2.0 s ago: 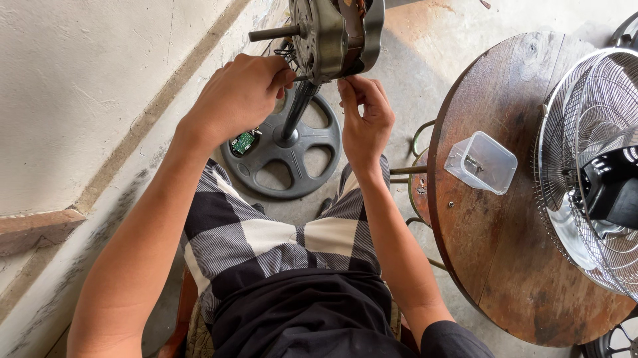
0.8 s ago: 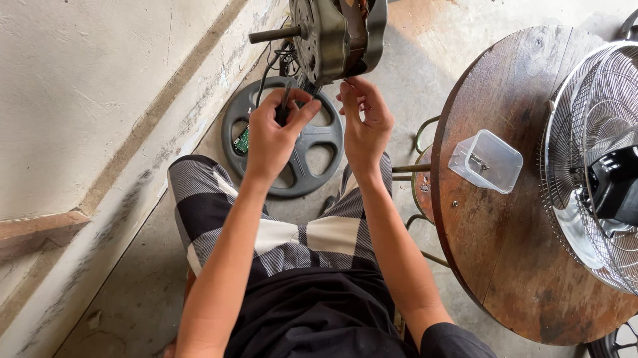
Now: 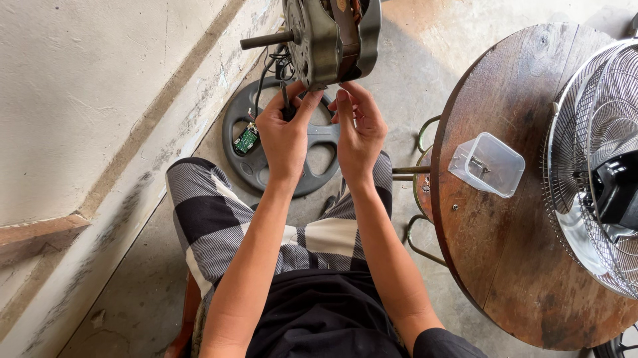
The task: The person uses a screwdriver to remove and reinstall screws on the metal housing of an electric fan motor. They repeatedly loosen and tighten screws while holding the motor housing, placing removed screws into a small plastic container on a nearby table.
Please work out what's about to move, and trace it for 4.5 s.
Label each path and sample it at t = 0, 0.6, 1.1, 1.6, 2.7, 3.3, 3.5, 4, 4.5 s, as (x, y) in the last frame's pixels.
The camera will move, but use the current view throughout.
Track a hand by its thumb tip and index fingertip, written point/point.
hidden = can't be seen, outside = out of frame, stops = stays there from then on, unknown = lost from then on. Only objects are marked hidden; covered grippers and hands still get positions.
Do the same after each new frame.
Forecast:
black-handled screwdriver: (287, 105) (286, 106) (285, 107) (280, 109) (298, 176) (323, 220) (333, 232) (310, 210) (322, 188)
long silver screw: (317, 89) (315, 92) (311, 90) (307, 88) (336, 157) (367, 194) stops
left hand: (318, 92)/(314, 81) (316, 92)/(313, 83) (312, 91)/(312, 83) (305, 92)/(304, 86) (335, 165)/(330, 155) (362, 192)/(363, 184) (375, 210)/(362, 195) (360, 195)/(355, 180) (361, 189)/(368, 183)
right hand: (340, 97)/(340, 81) (340, 97)/(340, 83) (339, 96)/(339, 82) (340, 96)/(339, 82) (341, 153)/(335, 147) (362, 180)/(355, 183) (370, 183)/(365, 182) (378, 196)/(383, 186) (372, 199)/(384, 191)

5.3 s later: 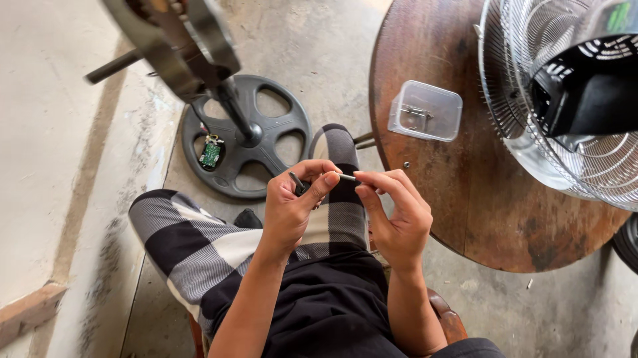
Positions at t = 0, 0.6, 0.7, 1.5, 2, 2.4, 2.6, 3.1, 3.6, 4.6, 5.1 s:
black-handled screwdriver: (299, 186) (351, 175) (352, 172) (360, 168) (362, 172) (364, 173) (365, 172) (367, 175) (366, 175) (367, 183) (360, 185)
long silver screw: (347, 177) (384, 169) (386, 166) (396, 165) (396, 169) (400, 169) (401, 170) (403, 174) (401, 175) (401, 182) (397, 189)
left hand: (334, 178)/(337, 173) (379, 172)/(376, 171) (380, 170)/(377, 168) (389, 168)/(388, 160) (391, 171)/(391, 163) (393, 173)/(394, 162) (395, 174)/(396, 163) (396, 177)/(398, 164) (394, 176)/(395, 165) (393, 182)/(396, 170) (388, 187)/(395, 173)
right hand: (357, 187)/(362, 172) (398, 172)/(407, 158) (397, 171)/(406, 157) (406, 171)/(408, 161) (404, 175)/(407, 166) (407, 174)/(406, 168) (411, 173)/(407, 170) (415, 172)/(404, 178) (415, 172)/(396, 180) (418, 177)/(397, 197) (408, 183)/(388, 197)

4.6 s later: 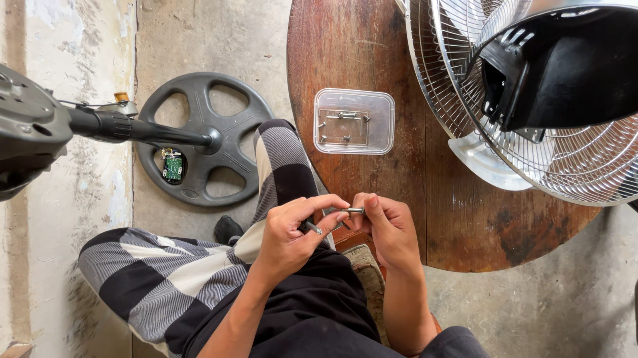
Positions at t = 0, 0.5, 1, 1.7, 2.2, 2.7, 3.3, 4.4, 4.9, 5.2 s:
black-handled screwdriver: (308, 226) (301, 230) (300, 232) (301, 232) (304, 230) (300, 235) (299, 228) (291, 225) stops
long silver screw: (354, 210) (351, 216) (347, 219) (343, 213) (342, 212) (346, 215) (347, 213) (342, 210) stops
right hand: (374, 198)/(357, 222) (368, 201)/(349, 220) (362, 201)/(349, 226) (356, 207)/(348, 215) (354, 214)/(349, 213) (364, 206)/(349, 222) (366, 202)/(349, 223) (342, 224)/(357, 204) (345, 219)/(356, 207) (347, 218)/(357, 206)

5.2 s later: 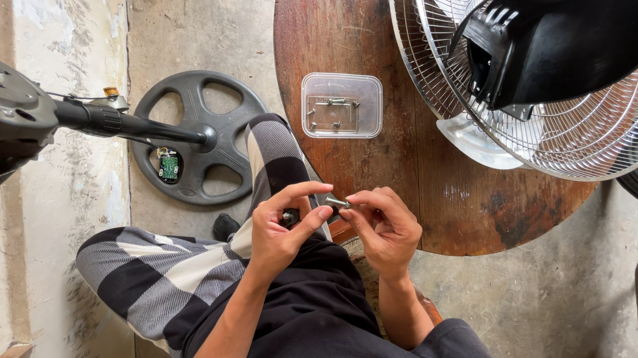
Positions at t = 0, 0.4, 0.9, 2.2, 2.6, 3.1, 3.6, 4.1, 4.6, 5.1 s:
black-handled screwdriver: (288, 217) (287, 218) (292, 215) (292, 216) (291, 214) (295, 213) (290, 180) (286, 170) (254, 202) (74, 270)
long silver screw: (337, 202) (339, 203) (339, 203) (339, 202) (339, 201) (343, 195) (350, 140) (329, 120) hidden hidden
small metal nut: (347, 205) (348, 205) (349, 204) (346, 202) (347, 202) (350, 195) (359, 137) (332, 115) hidden hidden
left hand: (327, 213)/(326, 190) (327, 210)/(328, 194) (328, 208)/(327, 195) (329, 208)/(330, 193) (328, 205)/(328, 191) (329, 201)/(330, 187) (320, 166)/(313, 149) (315, 153)/(307, 137) (281, 183)/(271, 166) (89, 242)/(55, 232)
right hand: (343, 209)/(353, 196) (341, 211)/(353, 199) (346, 210)/(354, 199) (344, 208)/(346, 200) (344, 208)/(350, 198) (348, 202)/(353, 190) (356, 144)/(365, 133) (336, 123)/(342, 109) (339, 139)/(338, 128) (127, 244)/(96, 215)

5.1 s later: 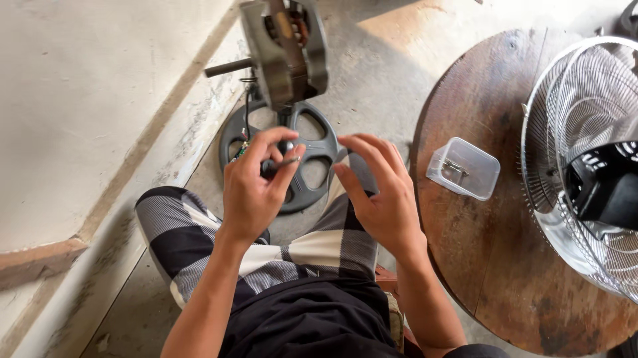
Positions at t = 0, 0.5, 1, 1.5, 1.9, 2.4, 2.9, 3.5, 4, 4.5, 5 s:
black-handled screwdriver: (276, 165) (264, 130) (251, 128) (250, 126) (257, 115) (234, 113) (224, 106) (222, 85) (228, 79) (242, 106) (250, 117)
metal fan motor: (285, 52) (285, 52) (289, 55) (287, 55) (282, 58) (277, 63) (280, 68) (287, 63) (291, 54) (289, 50) (290, 45)
left hand: (300, 153)/(292, 134) (294, 115)/(261, 97) (281, 110)/(245, 86) (271, 100)/(247, 83) (301, 103)/(230, 65) (280, 107)/(224, 51) (266, 114)/(232, 47) (262, 91)/(245, 31) (258, 68)/(245, 36) (263, 97)/(252, 75) (264, 129)/(265, 112)
right hand: (337, 167)/(343, 138) (330, 99)/(340, 69) (321, 112)/(321, 79) (324, 110)/(314, 91) (341, 29)/(322, 5) outside/(272, 10) (343, 21)/(299, 19) (348, 54)/(328, 36) (348, 60)/(335, 49) (335, 78)/(333, 71) (332, 95)/(333, 73)

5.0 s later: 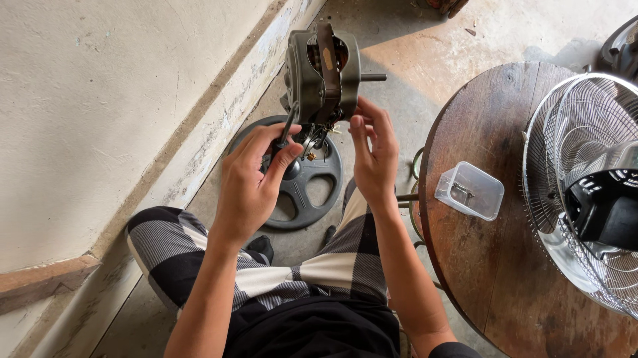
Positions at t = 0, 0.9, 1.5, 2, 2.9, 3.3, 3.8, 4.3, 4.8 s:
black-handled screwdriver: (283, 139) (340, 154) (388, 117) (383, 103) (379, 100) (379, 100) (376, 101) (378, 101) (382, 101)
left hand: (297, 151)/(296, 135) (357, 165)/(350, 148) (319, 105)/(313, 91) (318, 100)/(313, 89) (317, 101)/(315, 90) (314, 103)/(311, 92) (311, 104)/(310, 93) (308, 110)/(304, 95) (316, 119)/(309, 100)
right hand: (355, 121)/(355, 101) (341, 175)/(346, 151) (384, 131)/(392, 111) (381, 117)/(387, 95) (386, 106)/(379, 93) (384, 102)/(380, 102) (379, 112)/(374, 93) (378, 112)/(377, 94) (387, 109)/(382, 95)

